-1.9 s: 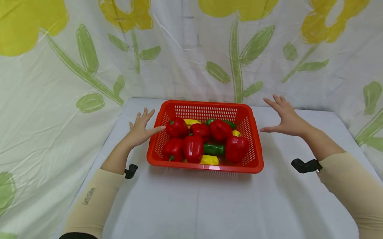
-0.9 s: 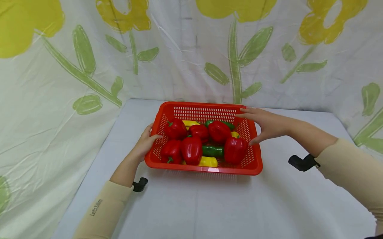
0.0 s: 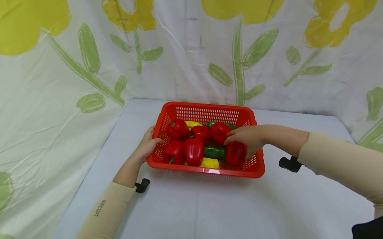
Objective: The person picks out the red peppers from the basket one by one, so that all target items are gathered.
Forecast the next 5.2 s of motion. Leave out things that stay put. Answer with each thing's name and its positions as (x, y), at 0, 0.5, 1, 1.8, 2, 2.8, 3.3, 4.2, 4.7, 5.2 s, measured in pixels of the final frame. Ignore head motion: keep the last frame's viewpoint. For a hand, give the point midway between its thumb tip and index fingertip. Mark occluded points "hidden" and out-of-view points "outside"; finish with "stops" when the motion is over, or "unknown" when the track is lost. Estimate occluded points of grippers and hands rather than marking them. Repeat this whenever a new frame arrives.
red bell pepper: (236, 153) (236, 155) (235, 157) (235, 158) (234, 157) (230, 155) (227, 152) (239, 132) (245, 125) (261, 118)
right hand: (234, 153) (234, 158) (233, 160) (232, 161) (231, 161) (227, 159) (221, 155) (230, 132) (237, 122) (254, 112)

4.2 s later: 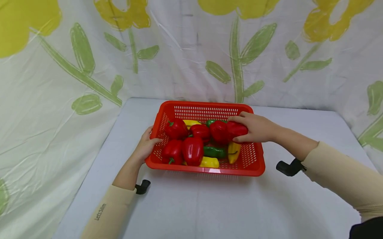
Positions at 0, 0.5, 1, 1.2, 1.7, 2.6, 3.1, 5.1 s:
red bell pepper: (238, 131) (244, 123) (259, 116) (263, 115) (267, 116) (265, 122) (265, 124) (264, 125)
right hand: (229, 131) (236, 120) (253, 110) (257, 108) (263, 108) (263, 115) (262, 119) (261, 119)

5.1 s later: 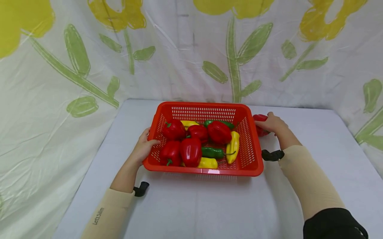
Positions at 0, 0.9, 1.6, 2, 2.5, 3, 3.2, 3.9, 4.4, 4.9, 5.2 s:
right hand: (258, 118) (262, 107) (245, 105) (234, 109) (222, 114) (214, 124) (213, 128) (211, 132) (211, 134) (208, 128) (206, 128)

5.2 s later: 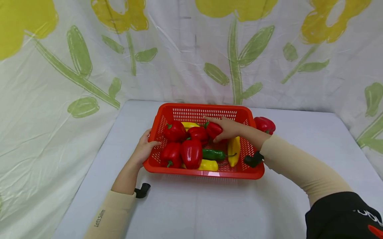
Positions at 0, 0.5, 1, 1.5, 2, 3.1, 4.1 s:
red bell pepper: (216, 131) (216, 127) (221, 123) (227, 119) (237, 117) (271, 109) (288, 108)
right hand: (207, 129) (207, 125) (211, 119) (218, 114) (228, 110) (265, 101) (284, 99)

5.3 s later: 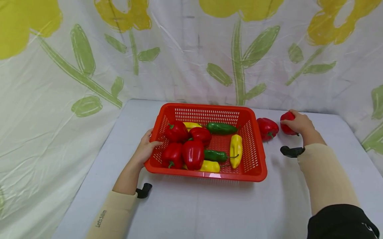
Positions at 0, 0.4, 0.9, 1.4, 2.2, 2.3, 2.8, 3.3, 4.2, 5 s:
right hand: (285, 117) (284, 120) (283, 120) (283, 120) (285, 111) (285, 110) (284, 106) (271, 95) (239, 105) unknown

